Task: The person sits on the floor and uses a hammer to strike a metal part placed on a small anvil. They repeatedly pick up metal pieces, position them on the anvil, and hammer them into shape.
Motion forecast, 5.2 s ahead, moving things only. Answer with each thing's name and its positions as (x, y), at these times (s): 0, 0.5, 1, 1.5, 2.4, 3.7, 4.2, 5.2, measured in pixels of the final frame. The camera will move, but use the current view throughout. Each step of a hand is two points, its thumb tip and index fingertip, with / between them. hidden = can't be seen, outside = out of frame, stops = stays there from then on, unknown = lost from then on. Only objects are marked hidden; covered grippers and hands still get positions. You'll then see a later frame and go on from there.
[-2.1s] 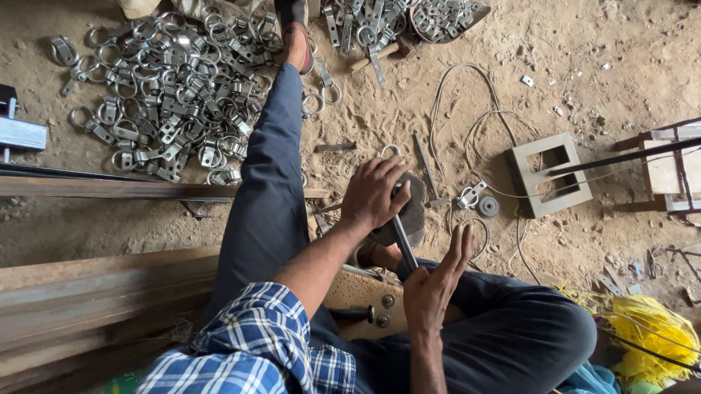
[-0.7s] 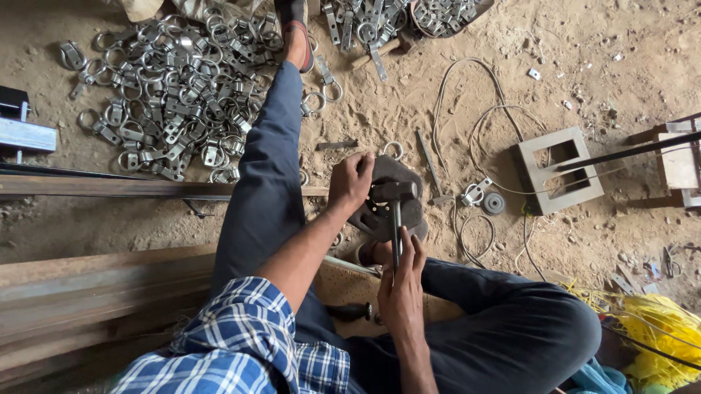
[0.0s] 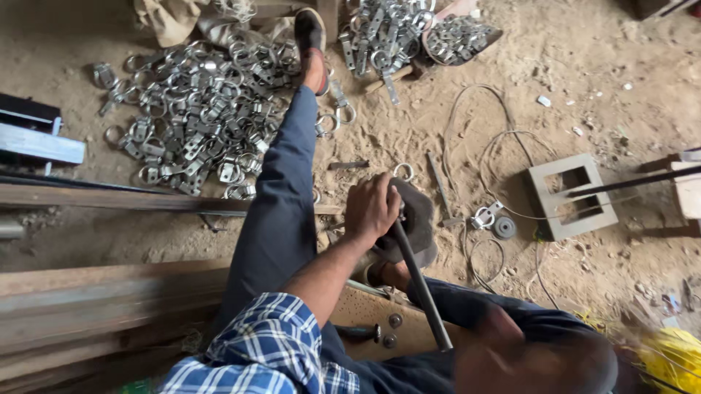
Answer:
steel-handled hammer: (414, 268) (403, 255) stops
left hand: (395, 187)/(389, 175) (388, 177)/(380, 183) (392, 182)/(382, 187) (392, 179)/(380, 187) (396, 182)/(378, 198) (386, 178)/(368, 190) stops
right hand: (474, 307)/(556, 309) (435, 283)/(464, 265) (383, 264)/(424, 233) (386, 255)/(425, 235) (478, 245)/(477, 239) (441, 244)/(426, 246) stops

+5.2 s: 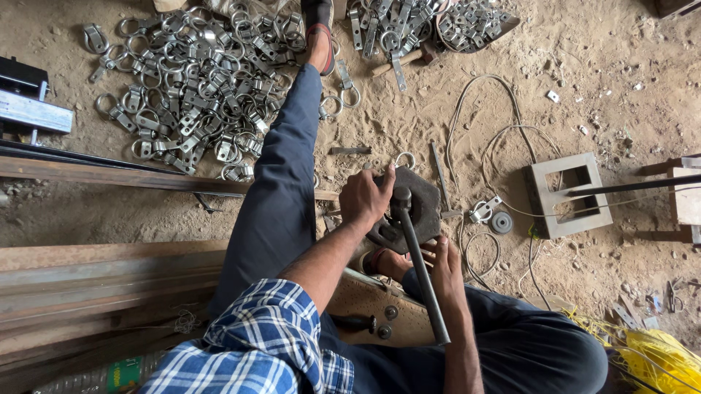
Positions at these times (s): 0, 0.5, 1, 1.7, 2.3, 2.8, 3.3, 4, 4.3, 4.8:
right hand: (445, 238)/(427, 239) (445, 239)/(430, 237) (427, 242)/(429, 233) (428, 242)/(429, 234) (427, 242)/(429, 235) (428, 242)/(430, 234) (432, 242)/(428, 237) (482, 235)/(466, 220) (424, 237)/(426, 234) (424, 236)/(424, 230)

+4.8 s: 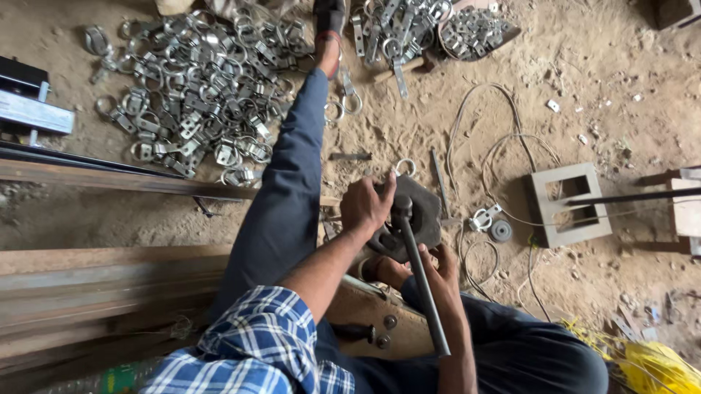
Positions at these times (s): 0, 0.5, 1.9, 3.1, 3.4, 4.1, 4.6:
steel-handled hammer: (415, 258) (415, 258) (415, 258) (431, 256) (420, 236) (401, 224) (401, 223)
metal ring clamp with flat strap: hidden hidden (514, 123) (347, 200) (343, 202) stops
left hand: (395, 173)/(377, 189) (385, 176)/(378, 158) (445, 235)/(450, 191) (329, 216)/(331, 185) (330, 217)/(327, 191) (326, 222)/(335, 190) (325, 225)/(333, 191)
right hand: (422, 245)/(423, 239) (460, 219)/(444, 215) (556, 164)/(531, 170) (411, 312)/(406, 315) (411, 294)/(414, 302) (388, 270)/(397, 276) (387, 275)/(403, 258)

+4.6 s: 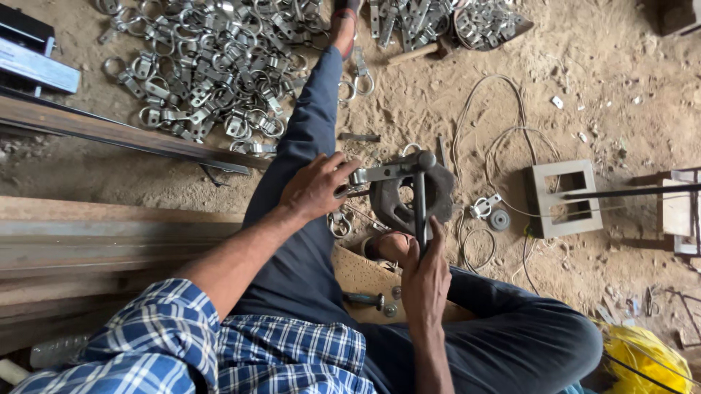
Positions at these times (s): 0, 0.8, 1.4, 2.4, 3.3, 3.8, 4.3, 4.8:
steel-handled hammer: (421, 197) (429, 202) (442, 203) (441, 204) (441, 204) (440, 201) (443, 202) (445, 206)
left hand: (346, 195)/(358, 161) (343, 194)/(355, 162) (345, 196)/(353, 163) (345, 196)/(349, 161) (342, 186)/(350, 159) (373, 180)/(354, 124) (313, 56)/(292, 35) (300, 65)/(293, 54)
right hand: (412, 241)/(426, 226) (426, 244)/(438, 217) (430, 245)/(445, 220) (428, 245)/(445, 223) (429, 244)/(445, 221) (426, 244)/(444, 218) (431, 246)/(446, 220) (433, 248)/(450, 222)

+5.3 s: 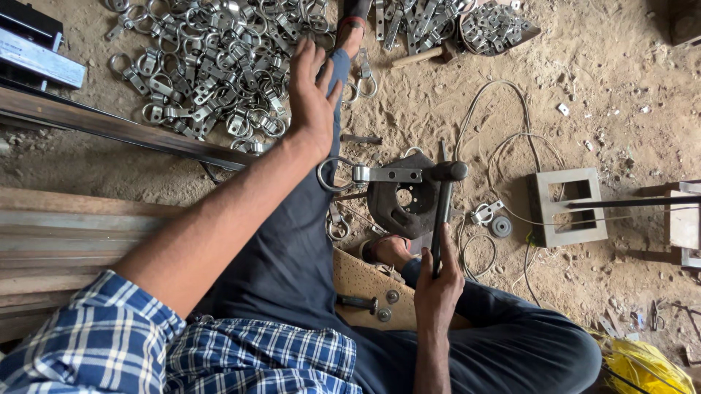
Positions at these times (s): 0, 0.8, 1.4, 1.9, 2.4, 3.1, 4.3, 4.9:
steel-handled hammer: (444, 206) (442, 200) (440, 199) (440, 200) (481, 220) (442, 214) (454, 234) (456, 230)
metal ring clamp with flat strap: (369, 174) (369, 174) (369, 174) (370, 171) (416, 185) (421, 194) (421, 193) (417, 184)
left hand: (308, 48)/(302, 38) (340, 28)/(338, 14) (365, 98)/(359, 82) (368, 173)/(369, 129) (394, 200)/(405, 168) (399, 209)/(400, 160) (400, 204)/(402, 160) (393, 199)/(397, 153)
right hand: (428, 249)/(445, 223) (425, 249)/(444, 221) (426, 248)/(442, 221) (427, 249)/(442, 223) (455, 260)/(482, 241) (429, 257)/(446, 236) (435, 278)/(457, 259) (432, 275)/(461, 250)

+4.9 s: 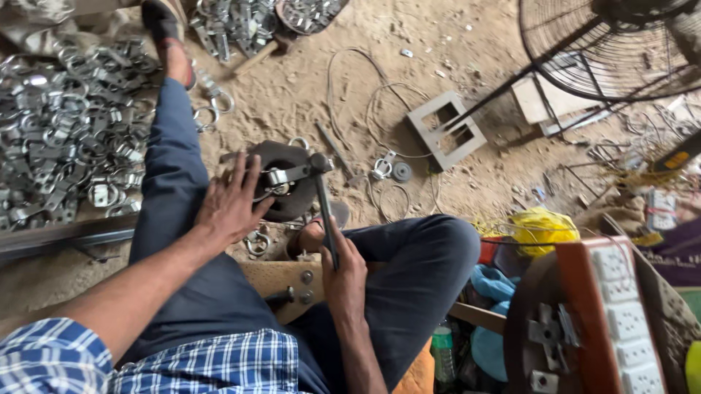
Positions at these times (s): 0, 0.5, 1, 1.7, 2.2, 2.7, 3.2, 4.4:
steel-handled hammer: (324, 199) (321, 200) (321, 199) (326, 205) (386, 207) (364, 221) (359, 222) (331, 174)
metal ring clamp with flat strap: (285, 175) (279, 177) (279, 177) (295, 182) stops
left hand: (272, 198)/(255, 156) (271, 207)/(250, 154) (274, 216)/(247, 155) (283, 209)/(247, 158) (290, 219)/(259, 171) (291, 219)/(251, 175) (293, 226)/(255, 165) (271, 219)/(252, 180)
right hand: (324, 247)/(335, 214) (323, 253)/(331, 219) (324, 250)/(332, 216) (333, 248)/(341, 222) (379, 241)/(389, 222) (365, 248)/(370, 232) (362, 247)/(368, 231) (323, 222)/(336, 208)

